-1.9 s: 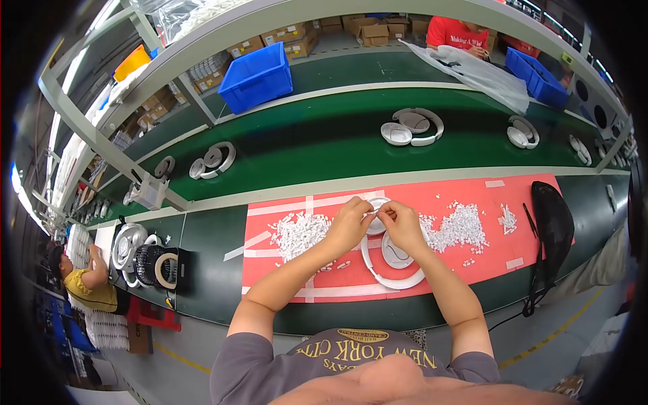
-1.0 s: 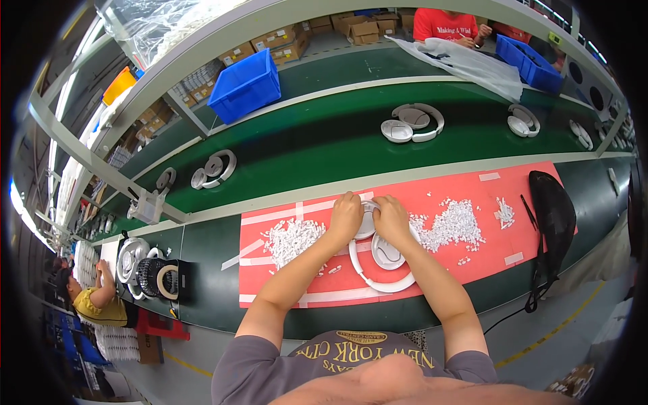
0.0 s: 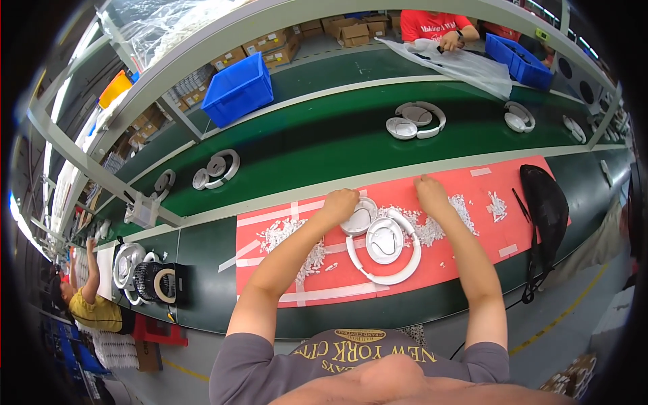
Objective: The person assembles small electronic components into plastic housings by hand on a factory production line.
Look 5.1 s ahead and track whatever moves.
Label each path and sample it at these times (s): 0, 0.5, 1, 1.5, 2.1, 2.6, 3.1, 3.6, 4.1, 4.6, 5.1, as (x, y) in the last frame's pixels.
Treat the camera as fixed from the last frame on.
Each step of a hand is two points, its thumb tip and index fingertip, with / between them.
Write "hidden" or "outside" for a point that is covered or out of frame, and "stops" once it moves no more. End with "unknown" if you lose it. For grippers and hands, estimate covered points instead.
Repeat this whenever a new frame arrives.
white headphones: (382, 242) (366, 239) (369, 200) (369, 198) (367, 192) (338, 146) (401, 134) stops
white headphones: (217, 170) (217, 170) (217, 170) (217, 170) (217, 170) (217, 170) (253, 168) (329, 244) (335, 250) (346, 254) (349, 252)
left hand: (356, 200)/(351, 201) (313, 216)/(311, 220) (320, 214)/(319, 217) (321, 214)/(317, 213) (318, 201)/(319, 205) (301, 155)/(297, 159) (262, 182)/(262, 180) (283, 232)/(283, 217) (290, 222)/(290, 221) (294, 218)/(295, 213) (328, 225)/(327, 224)
right hand: (421, 193)/(420, 188) (397, 172)/(395, 172) (341, 201)/(343, 201) (336, 198)/(336, 193) (337, 194)/(335, 190) (309, 236)/(304, 228) (335, 212)/(335, 202) (359, 249)/(367, 235) (375, 254)/(377, 241) (321, 234)/(321, 230) (343, 222)/(343, 219)

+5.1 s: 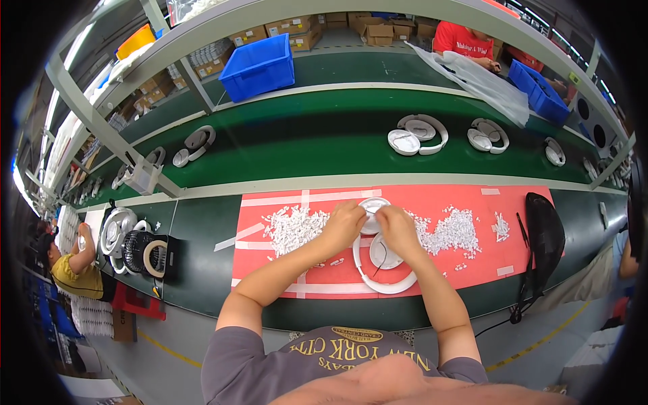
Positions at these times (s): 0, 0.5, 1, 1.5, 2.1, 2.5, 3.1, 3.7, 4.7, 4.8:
white headphones: (383, 248) (395, 244) (402, 243) (393, 243) (386, 233) (376, 206) (378, 204) (382, 204) (360, 145) (350, 147)
left hand: (365, 218)/(364, 216) (378, 203)/(380, 198) (387, 197)/(388, 194) (377, 198)/(377, 198) (341, 205)/(339, 209) (341, 206)/(337, 211) (339, 204)/(334, 207) (337, 205)/(333, 207) (315, 159)/(317, 162) (310, 157)/(311, 160)
right hand: (382, 216)/(381, 213) (398, 206)/(391, 197) (403, 206)/(400, 195) (434, 221)/(434, 218) (389, 187)/(391, 184) (371, 194)/(369, 191) (364, 190)/(364, 189) (357, 194)/(358, 188) (311, 239)/(310, 230) (309, 243)/(306, 234)

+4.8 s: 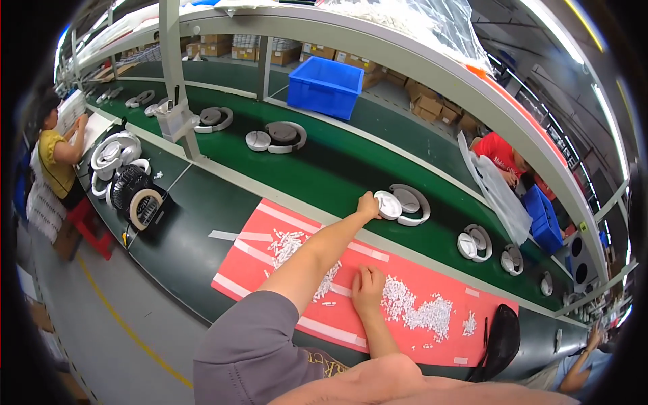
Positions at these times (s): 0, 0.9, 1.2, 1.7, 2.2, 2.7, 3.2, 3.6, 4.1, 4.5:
white headphones: (402, 205) (478, 236) stops
white headphones: (276, 137) (395, 257) (402, 287) (401, 292) (395, 301) (395, 296) stops
left hand: (378, 197)/(375, 200) (379, 266)/(388, 263) (374, 252)/(376, 247) (413, 266)/(414, 263) (424, 264)/(422, 261) (424, 257)/(425, 254) (431, 262)/(432, 258) (436, 263)/(435, 260) (436, 265)/(434, 261) (432, 262)/(431, 259)
right hand: (358, 276)/(361, 268) (428, 267)/(432, 260) (427, 305)/(436, 297) (437, 294)/(447, 283) (436, 273)/(436, 270) (438, 270)/(439, 263) (441, 275)/(443, 266) (447, 278)/(449, 270) (468, 284)/(467, 278) (462, 300)/(460, 298)

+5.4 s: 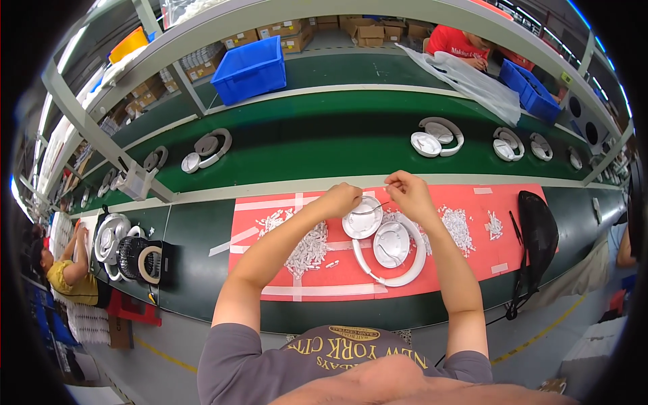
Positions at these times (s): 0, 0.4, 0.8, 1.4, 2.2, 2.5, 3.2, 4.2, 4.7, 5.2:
white headphones: (384, 240) (349, 247) (349, 217) (353, 217) (353, 219) (358, 217) (342, 135) (373, 155) stops
white headphones: (207, 151) (207, 151) (207, 151) (207, 151) (207, 151) (207, 151) (207, 151) (359, 231) (355, 252) (356, 253)
left hand: (358, 201)/(354, 203) (338, 204)/(334, 207) (337, 201)/(331, 205) (344, 204)/(337, 208) (343, 211)/(338, 211) (347, 202)/(339, 207) (324, 149)/(330, 150) (304, 231)/(304, 223) (267, 222)/(263, 219) (272, 217)/(275, 212)
right hand: (391, 188)/(390, 186) (357, 203)/(356, 200) (368, 196)/(368, 194) (371, 196)/(369, 194) (367, 194)/(369, 191) (368, 194)/(371, 191) (322, 239)/(321, 228) (378, 244)/(388, 227) (372, 279)/(390, 262) (363, 258)/(363, 248)

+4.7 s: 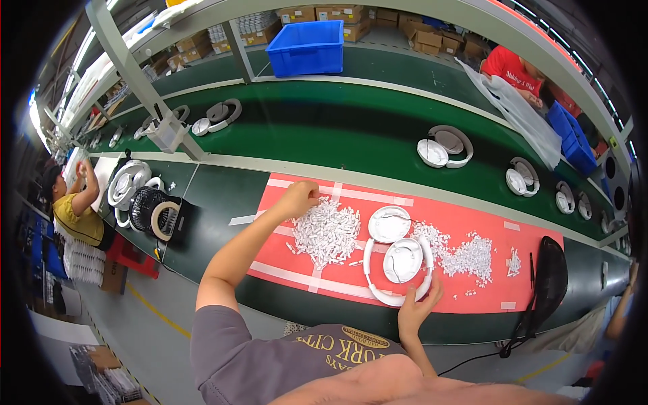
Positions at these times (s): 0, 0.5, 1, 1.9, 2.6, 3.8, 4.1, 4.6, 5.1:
small white plastic part: hidden (332, 195) (357, 213) (361, 210) (349, 212) (349, 212) (347, 214) (348, 214) (356, 207)
left hand: (317, 202)/(313, 198) (326, 199)/(330, 195) (351, 210)/(355, 207) (352, 210)/(353, 207) (340, 205)/(342, 203) (338, 212)/(340, 206) (337, 209)/(341, 208) (336, 212)/(339, 211) (341, 205)/(345, 206)
right hand: (414, 288)/(436, 274) (418, 266)/(422, 255) (356, 224)/(358, 214) (366, 216)/(367, 205) (357, 221)/(356, 214) (358, 220)/(359, 215) (358, 217)/(355, 211) (360, 216)/(356, 210) (364, 216)/(361, 212)

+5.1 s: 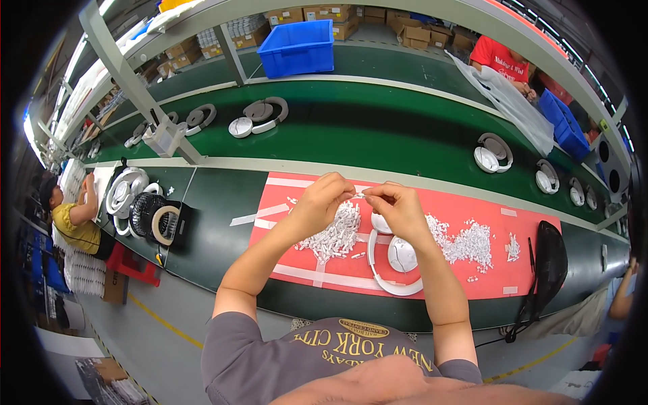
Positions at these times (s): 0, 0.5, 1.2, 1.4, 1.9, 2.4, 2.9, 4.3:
white headphones: (398, 248) (398, 248) (398, 248) (398, 248) (398, 248) (398, 248) (398, 248) (412, 241)
small white plastic part: (359, 193) (371, 188) (369, 201) (371, 202) (375, 204) (397, 211) (410, 213) hidden
left hand: (346, 191)/(350, 192) (358, 191)/(361, 188) (360, 207)/(365, 204) (365, 214)/(370, 215) (371, 204)/(367, 193) (394, 212)/(394, 207) (407, 214)/(404, 212) (424, 194)/(424, 191)
right hand: (367, 201)/(364, 198) (381, 195)/(377, 192) (376, 201)/(373, 201) (370, 204)/(368, 203) (382, 201)/(374, 200) (402, 218)/(401, 214) (417, 214)/(415, 211) (441, 199)/(436, 193)

